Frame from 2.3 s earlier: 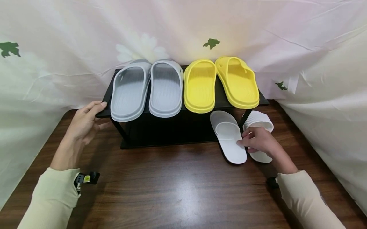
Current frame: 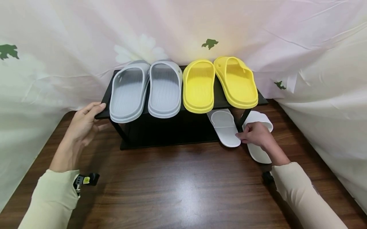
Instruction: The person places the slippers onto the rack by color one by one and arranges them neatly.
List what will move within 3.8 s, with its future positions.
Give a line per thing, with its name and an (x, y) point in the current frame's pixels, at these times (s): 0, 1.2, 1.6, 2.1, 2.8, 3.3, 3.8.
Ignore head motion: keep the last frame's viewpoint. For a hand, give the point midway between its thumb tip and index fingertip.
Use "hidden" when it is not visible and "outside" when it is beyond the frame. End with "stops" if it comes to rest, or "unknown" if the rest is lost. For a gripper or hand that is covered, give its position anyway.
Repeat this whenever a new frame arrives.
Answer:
right hand: (244, 138) (255, 133) (272, 138) (275, 147) (276, 148) (277, 142) unknown

